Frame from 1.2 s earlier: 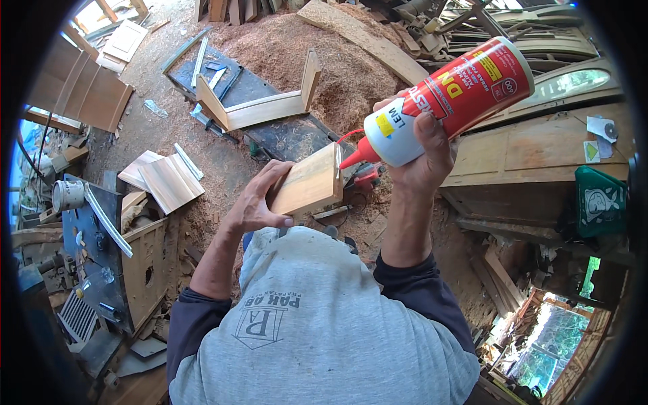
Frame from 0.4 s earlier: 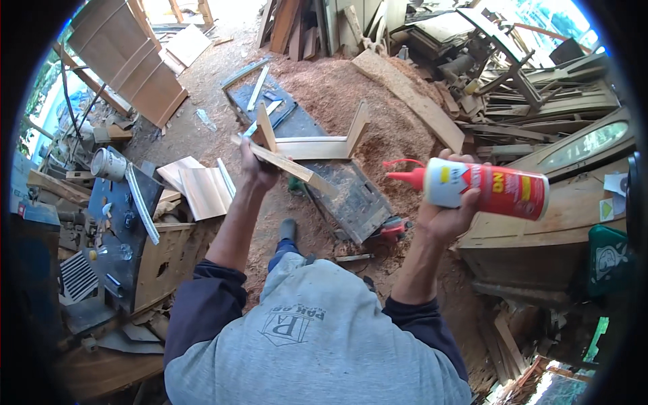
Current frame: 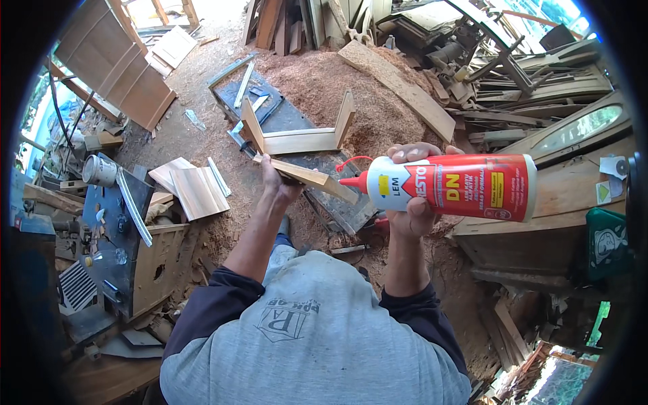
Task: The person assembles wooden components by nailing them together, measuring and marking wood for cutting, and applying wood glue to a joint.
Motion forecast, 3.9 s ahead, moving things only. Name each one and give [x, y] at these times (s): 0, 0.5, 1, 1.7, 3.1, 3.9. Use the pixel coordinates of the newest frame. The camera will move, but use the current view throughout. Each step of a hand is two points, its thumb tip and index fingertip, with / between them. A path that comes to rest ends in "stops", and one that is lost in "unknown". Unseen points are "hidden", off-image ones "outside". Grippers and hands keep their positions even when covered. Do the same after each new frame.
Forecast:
red and white glue bottle: [449, 185] [425, 170] [426, 170] [422, 175] [281, 113] [276, 111]
light wooden board: [304, 176] [302, 175] [296, 174] [290, 176] [183, 137] [188, 64]
left hand: [264, 158]/[290, 152] [257, 158]/[285, 154] [252, 161]/[280, 155] [244, 167]/[274, 165] [192, 132]/[177, 139] [185, 64]/[193, 59]
right hand: [417, 203]/[457, 145] [402, 189]/[432, 131] [393, 185]/[434, 135] [389, 184]/[407, 153] [289, 106]/[281, 110] [288, 123]/[292, 125]

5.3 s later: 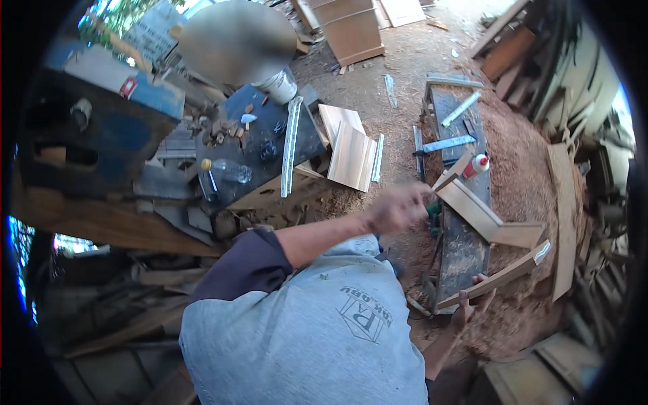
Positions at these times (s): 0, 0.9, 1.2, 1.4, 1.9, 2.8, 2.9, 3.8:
light wooden board: [496, 278] [516, 287] [506, 320] [506, 320] [513, 319] [475, 337] [466, 341] [445, 365]
U-shaped wooden assembly: [471, 210] [471, 210] [471, 210] [471, 210] [471, 210] [497, 217] [500, 221] [502, 249]
left hand: [423, 212]/[431, 193] [424, 195]/[425, 184] [414, 198]/[415, 187] [405, 206]/[406, 195] [443, 158]/[452, 151] [475, 190]/[482, 194] [485, 199]/[490, 205] [542, 290]/[535, 277]
right hand: [465, 291]/[490, 277] [482, 291]/[508, 288] [481, 315]/[499, 318] [479, 321]/[497, 320] [488, 330]/[503, 314] [454, 331]/[465, 332] [447, 334]/[456, 335] [433, 366]/[441, 370]

